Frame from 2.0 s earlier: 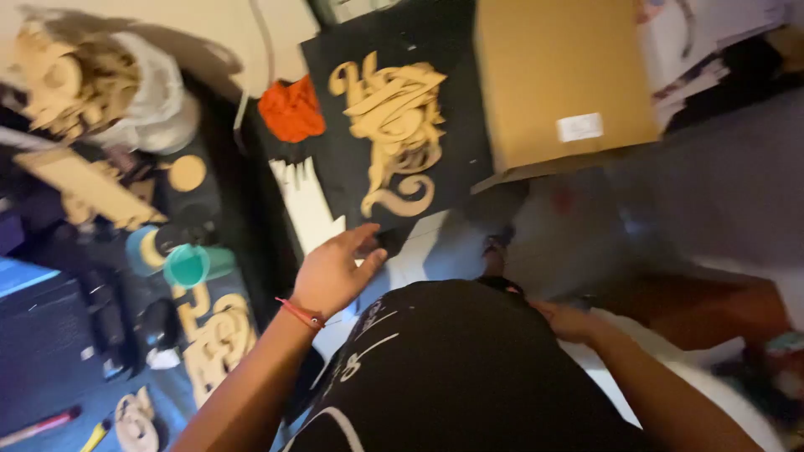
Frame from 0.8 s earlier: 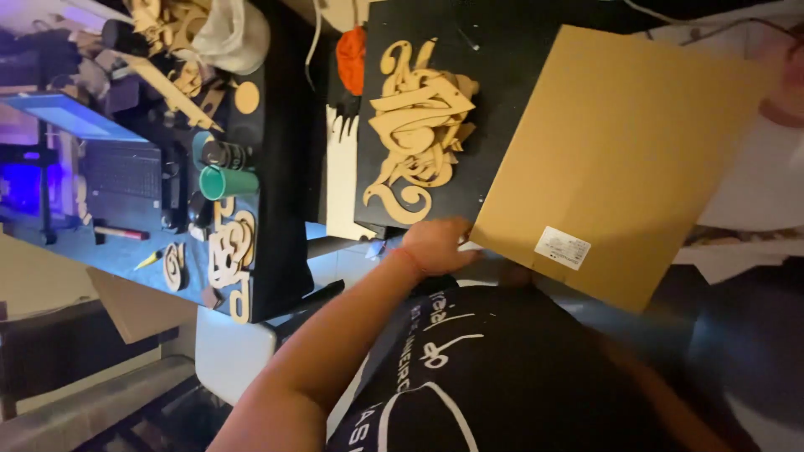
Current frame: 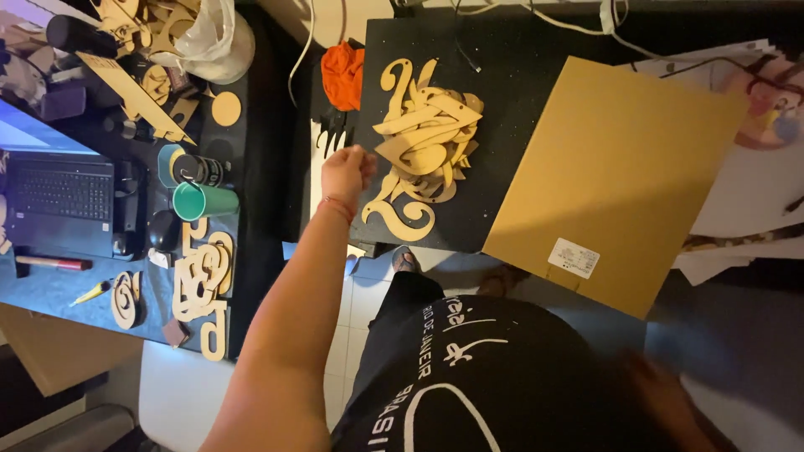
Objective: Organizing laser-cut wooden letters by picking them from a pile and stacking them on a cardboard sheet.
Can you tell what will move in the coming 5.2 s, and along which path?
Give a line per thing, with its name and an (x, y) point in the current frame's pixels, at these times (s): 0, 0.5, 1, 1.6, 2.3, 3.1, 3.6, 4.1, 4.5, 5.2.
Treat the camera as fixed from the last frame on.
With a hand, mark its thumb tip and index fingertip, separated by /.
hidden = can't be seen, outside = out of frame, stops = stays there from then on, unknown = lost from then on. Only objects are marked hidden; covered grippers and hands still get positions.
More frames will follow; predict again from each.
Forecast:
wooden letter Z: (425, 126) (417, 143) (520, 156) (674, 175) (622, 184) stops
curly wooden script letter: (400, 216) (400, 216) (400, 216) (400, 216) (396, 224) (408, 218) (415, 224) (409, 229) (405, 216) (408, 215)
wooden letter Y: (410, 85) (410, 85) (410, 85) (410, 85) (410, 85) (410, 85) (410, 85) (410, 85) (411, 90) (329, 70)
left hand: (363, 151)/(367, 152) (384, 153)/(384, 158) (549, 237)/(551, 230) (397, 281)/(396, 271) (358, 216)/(361, 212) (372, 209)/(371, 203) (373, 209)/(383, 197) (368, 129)/(365, 124) (389, 79)/(387, 66) (307, 57)/(305, 51)
right hand: (635, 365)/(627, 354) (604, 352)/(604, 332) (671, 224)/(652, 228) (688, 196)/(680, 195) (663, 242)/(684, 211) (527, 295)/(548, 268) (427, 273)/(438, 237) (424, 234)/(425, 227) (424, 218)/(426, 207) (450, 276)/(456, 258)

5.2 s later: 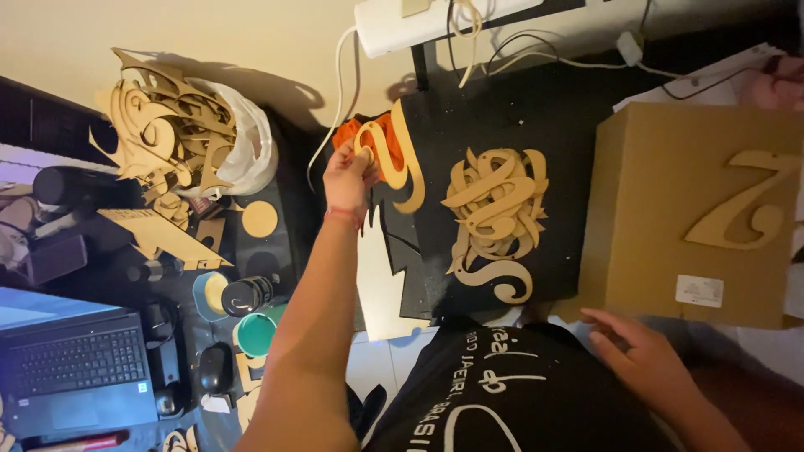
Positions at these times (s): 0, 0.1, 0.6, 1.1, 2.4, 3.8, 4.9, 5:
wooden letter Y: (393, 158) (403, 169) (562, 256) (726, 259) (742, 178) (723, 182) stops
wooden letter U: (492, 195) (492, 195) (492, 195) (492, 195) (492, 195) (493, 201) (541, 248) (552, 267)
left hand: (367, 151)/(364, 145) (376, 160)/(374, 149) (535, 230)/(529, 207) (632, 272)/(627, 250) (697, 238)/(680, 212) (470, 221)/(460, 195) (540, 199)/(529, 210) (564, 212)/(552, 219)
right hand: (593, 337)/(582, 313) (588, 334)/(578, 309) (603, 324)/(599, 299) (730, 313)/(724, 305) (800, 237)/(781, 206) (645, 320)/(639, 292) (642, 320)/(647, 280) (624, 313)/(630, 271)

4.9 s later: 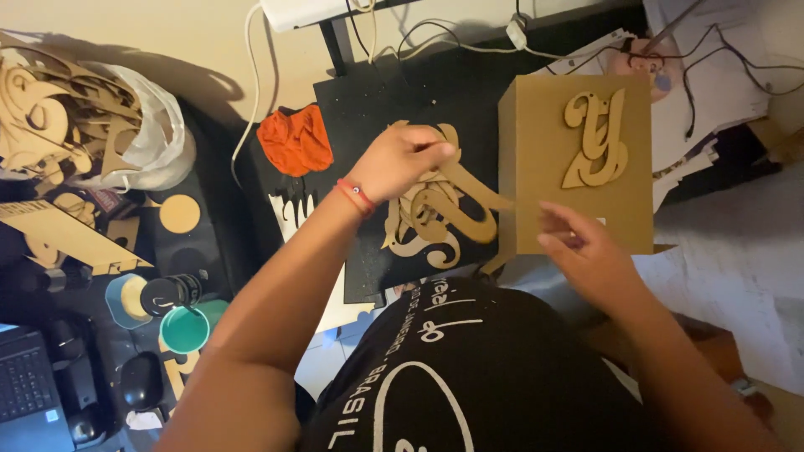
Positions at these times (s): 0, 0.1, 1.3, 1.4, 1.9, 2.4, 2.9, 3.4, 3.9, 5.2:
wooden letter U: (459, 201) (469, 217) (630, 233) (630, 233) (633, 244) (626, 248) (612, 250) (610, 252) (605, 252) (563, 242)
wooden letter W: hidden hidden hidden hidden hidden hidden hidden hidden (478, 125) (402, 169)
left hand: (448, 148)/(441, 162) (466, 154)/(460, 165) (388, 184)/(378, 176) (388, 177)/(385, 172) (407, 172)/(401, 169) (432, 160)/(427, 161) (466, 135)/(453, 129) (491, 182)/(498, 130) (467, 138)/(465, 135) (379, 185)/(378, 168)
right hand: (542, 243)/(543, 211) (527, 240)/(530, 206) (601, 252)/(605, 241) (603, 250)/(605, 241) (606, 258)/(605, 252) (607, 265)/(602, 256) (600, 263)/(595, 252) (598, 263)/(596, 253) (595, 265)/(592, 253) (563, 258)/(560, 246)

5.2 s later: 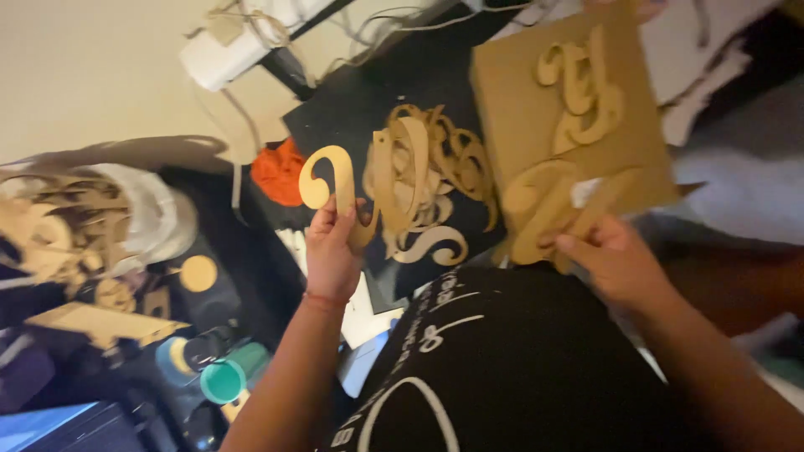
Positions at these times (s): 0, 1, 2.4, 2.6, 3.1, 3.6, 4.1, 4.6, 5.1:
wooden letter U: (565, 213) (620, 212) (703, 123) (700, 142) (717, 224) (771, 152) outside outside outside
wooden letter W: (371, 186) (525, 199) (650, 119) (650, 143) (671, 212) (719, 141) outside outside outside
wooden letter X: hidden (425, 141) (425, 141) (425, 141) (398, 142) (475, 123) (585, 76) (596, 78) (599, 75)
left hand: (350, 209)/(347, 192) (488, 219)/(489, 198) (413, 259)/(408, 250) (399, 199)/(397, 195) (382, 183)/(388, 176) (453, 186)/(451, 174) (572, 131)/(571, 124) (592, 136)/(573, 121) (586, 135)/(575, 122)
right hand: (559, 239)/(553, 225) (617, 213)/(605, 216) (719, 136)/(714, 117) (700, 188)/(695, 147) (708, 265)/(718, 222) (760, 191)/(754, 153) outside outside outside

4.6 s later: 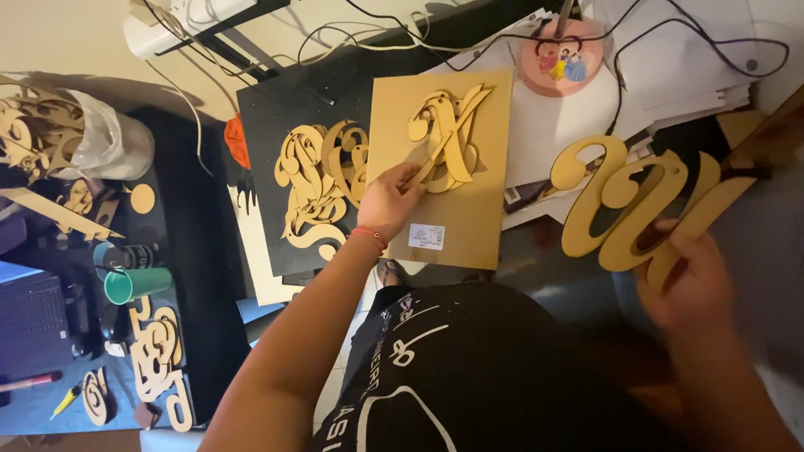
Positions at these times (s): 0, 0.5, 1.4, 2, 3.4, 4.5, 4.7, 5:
wooden letter U: (666, 216) (665, 214) (558, 213) (622, 196) (582, 196) (367, 199) (340, 207) (412, 219)
wooden letter W: (628, 201) (629, 198) (525, 197) (443, 130) (443, 134) (412, 138) stops
left hand: (423, 185)/(420, 168) (421, 183)/(423, 169) (489, 233)/(490, 227) (419, 175)/(411, 190) (413, 181)/(402, 155) (345, 239)/(348, 235) (317, 242)/(323, 237) (294, 263)/(308, 257)
right hand: (676, 236)/(666, 225) (679, 233)/(664, 222) (576, 225)/(569, 218) (623, 214)/(610, 208) (585, 213)/(577, 201) (377, 225)/(378, 213) (341, 242)/(349, 249) (392, 260)/(393, 269)

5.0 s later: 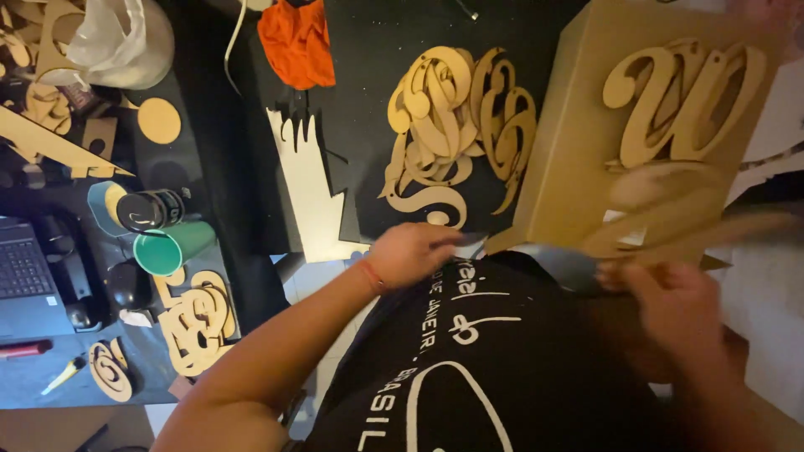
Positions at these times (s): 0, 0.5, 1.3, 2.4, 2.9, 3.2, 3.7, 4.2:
wooden letter U: (666, 220) (746, 330) (760, 319) outside outside outside (734, 285) (679, 291)
wooden letter V: (499, 100) (499, 100) (495, 102) (692, 110) stops
left hand: (456, 249)/(464, 240) (433, 186)/(437, 182) (489, 68)/(486, 70) (721, 31)/(716, 49) outside (411, 112)/(414, 101) (415, 223)/(419, 213) (400, 220)/(406, 211)
right hand: (624, 267)/(612, 275) (703, 318)/(707, 352) (705, 349)/(730, 344) (788, 356)/(800, 348) (784, 331)/(797, 326) (763, 320)/(758, 315) (698, 297)/(678, 298) (653, 314)/(635, 304)

